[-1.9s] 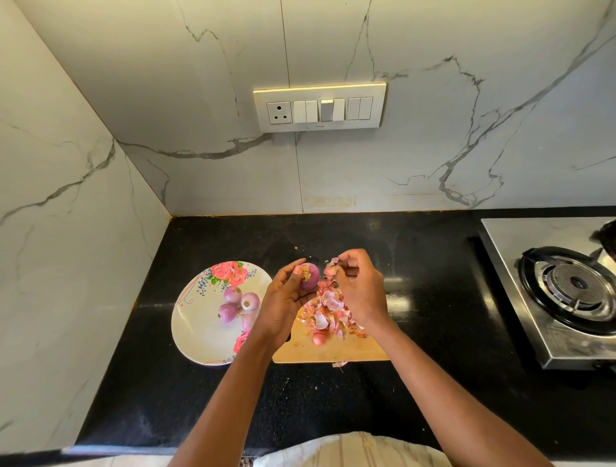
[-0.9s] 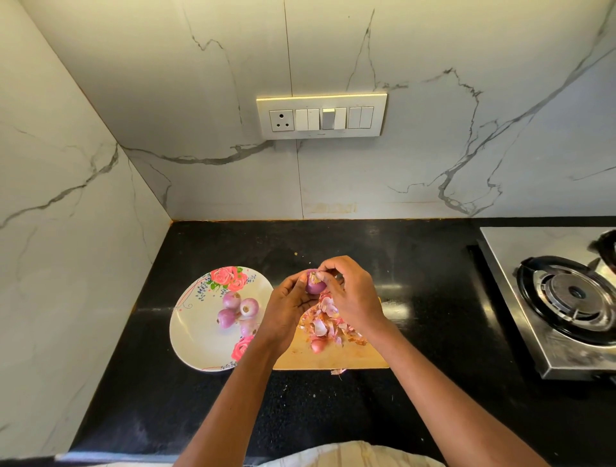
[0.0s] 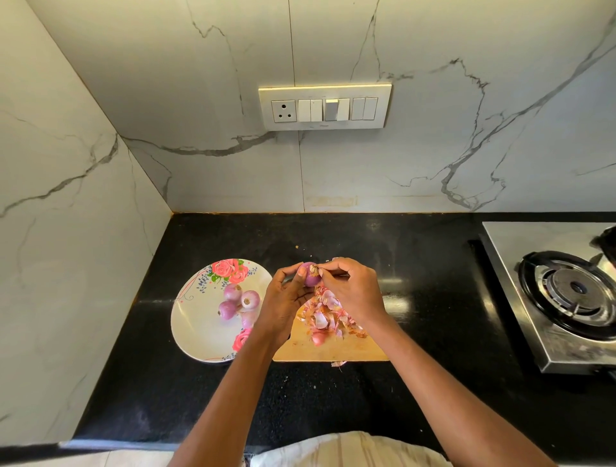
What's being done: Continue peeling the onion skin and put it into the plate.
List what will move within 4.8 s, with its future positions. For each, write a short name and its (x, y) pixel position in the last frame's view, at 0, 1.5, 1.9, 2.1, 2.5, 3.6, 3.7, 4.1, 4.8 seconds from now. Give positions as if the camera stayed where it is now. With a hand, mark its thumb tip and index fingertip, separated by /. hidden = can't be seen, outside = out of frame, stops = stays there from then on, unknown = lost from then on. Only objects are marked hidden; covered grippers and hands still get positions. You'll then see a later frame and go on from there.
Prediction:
small red onion: (311, 274) (306, 265) (305, 263) (304, 263) (301, 264) (304, 269) (304, 268) (303, 263) (309, 261)
left hand: (305, 270)/(309, 265) (310, 277)/(303, 255) (306, 265)/(304, 254) (306, 265)/(302, 253) (307, 267)/(299, 256) (309, 274)/(300, 261) (308, 274)/(300, 262) (305, 269)/(299, 257) (300, 260)/(308, 251)
right hand: (322, 272)/(320, 267) (321, 267)/(320, 259) (325, 260)/(323, 256) (318, 263)/(322, 251) (318, 269)/(322, 256) (318, 275)/(323, 262) (318, 274)/(320, 265) (316, 269)/(319, 254) (327, 261)/(325, 254)

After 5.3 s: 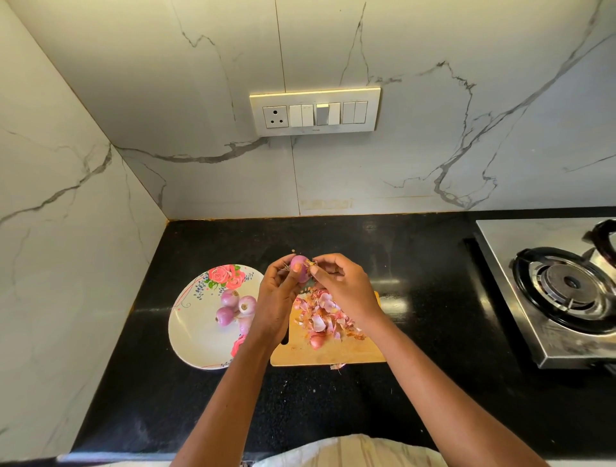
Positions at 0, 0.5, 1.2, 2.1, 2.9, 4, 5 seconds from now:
small red onion: (300, 268) (303, 267) (301, 266) (307, 273) stops
left hand: (302, 267)/(301, 257) (310, 272)/(300, 254) (310, 272)/(297, 255) (320, 283)/(304, 260) (302, 266)/(311, 261) (316, 277)/(307, 259) (307, 271)/(306, 259)
right hand: (313, 267)/(314, 261) (316, 271)/(320, 256) stops

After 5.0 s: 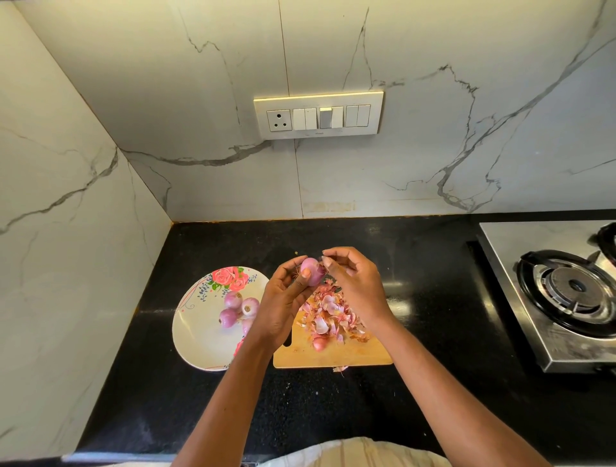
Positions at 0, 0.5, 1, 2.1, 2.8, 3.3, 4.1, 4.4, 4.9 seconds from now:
small red onion: (312, 272) (311, 271) (304, 274) (313, 270) (307, 267) (312, 274) (302, 271) (310, 272) (293, 266)
left hand: (308, 272)/(308, 260) (313, 276)/(309, 258) (304, 272)/(301, 264) (311, 273)/(309, 258) (310, 267)/(308, 254) (308, 268)/(315, 259) (296, 263)/(304, 256) (305, 264)/(312, 257) (284, 259)/(294, 256)
right hand: (325, 262)/(324, 254) (328, 262)/(330, 256) (333, 277)/(330, 266) (323, 265)/(320, 260) (314, 273)/(316, 257) (326, 272)/(322, 268) (320, 272)/(320, 267) (318, 269)/(318, 266) (336, 267)/(336, 271)

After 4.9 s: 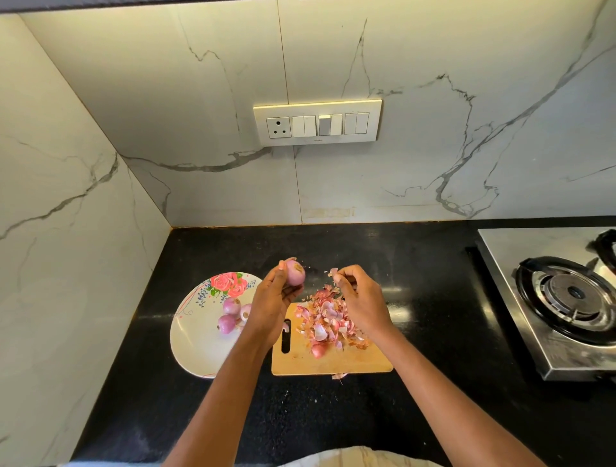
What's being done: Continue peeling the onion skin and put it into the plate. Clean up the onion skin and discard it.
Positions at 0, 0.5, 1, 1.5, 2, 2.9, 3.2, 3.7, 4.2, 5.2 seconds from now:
small red onion: (294, 273) (308, 280) (309, 281) (313, 288) (318, 296) (221, 341) stops
left hand: (284, 266)/(295, 263) (298, 271)/(316, 271) (297, 272)/(314, 276) (308, 277)/(312, 281) (308, 284)/(314, 289) (210, 350)/(212, 340) (208, 349)/(210, 345) (216, 338)/(213, 336) (276, 323)/(281, 318) (284, 339)/(275, 332)
right hand: (336, 275)/(337, 278) (317, 279)/(317, 273) (341, 266)/(337, 278) (324, 285)/(325, 284) (312, 312)/(317, 285) (227, 352)/(218, 328) (237, 340)/(233, 322) (282, 328)/(284, 320) (333, 289)/(334, 285) (381, 308)/(382, 298)

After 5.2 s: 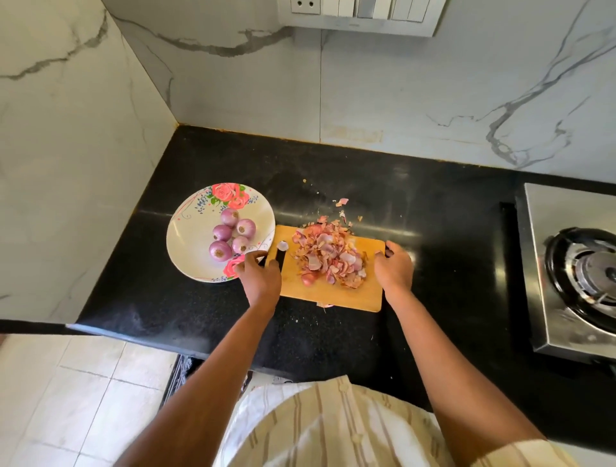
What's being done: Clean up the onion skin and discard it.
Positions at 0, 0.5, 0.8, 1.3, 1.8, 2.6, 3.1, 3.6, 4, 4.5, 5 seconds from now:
wooden cutting board: (327, 270) (330, 267) (331, 247) (329, 231) (336, 230) (339, 216) (413, 219) (439, 253) (441, 268) (459, 266) (459, 266)
pile of onion skins: (329, 253) (331, 256) (331, 244) (328, 282) stops
left hand: (272, 262)/(265, 254) (267, 259)/(272, 253) (265, 235)/(267, 232) (265, 216)/(259, 217) (272, 206)/(270, 214) (279, 185)/(281, 188) (386, 182)/(375, 173) (430, 266)/(423, 250) (427, 278)/(427, 263) (341, 243)/(341, 236) (281, 260)/(278, 251)
right hand: (380, 252)/(385, 242) (391, 253)/(390, 239) (396, 236)/(393, 221) (404, 209)/(394, 211) (407, 217)/(400, 216) (405, 207)/(403, 211) (487, 244)/(468, 249) (501, 292)/(483, 294) (490, 314)/(491, 311) (384, 217)/(379, 213) (299, 249)/(290, 245)

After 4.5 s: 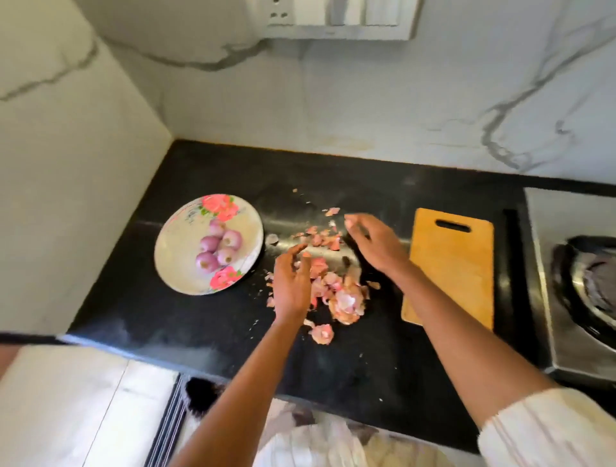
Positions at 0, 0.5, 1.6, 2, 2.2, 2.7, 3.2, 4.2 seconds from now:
pile of onion skins: (327, 287) (298, 295) (294, 295) (291, 307) (282, 311) (278, 303) (282, 291) (204, 289)
left hand: (305, 254)/(306, 247) (249, 277)/(247, 268) (253, 278)/(258, 267) (248, 309)/(247, 293) (263, 301)/(256, 285) (258, 288)/(279, 275) (271, 277)/(272, 260) (135, 330)/(149, 310)
right hand: (347, 224)/(344, 220) (267, 264)/(261, 260) (288, 239)/(280, 238) (302, 261)/(293, 255) (285, 288)/(285, 271) (285, 277)/(274, 268) (276, 274)/(277, 267) (199, 261)/(201, 254)

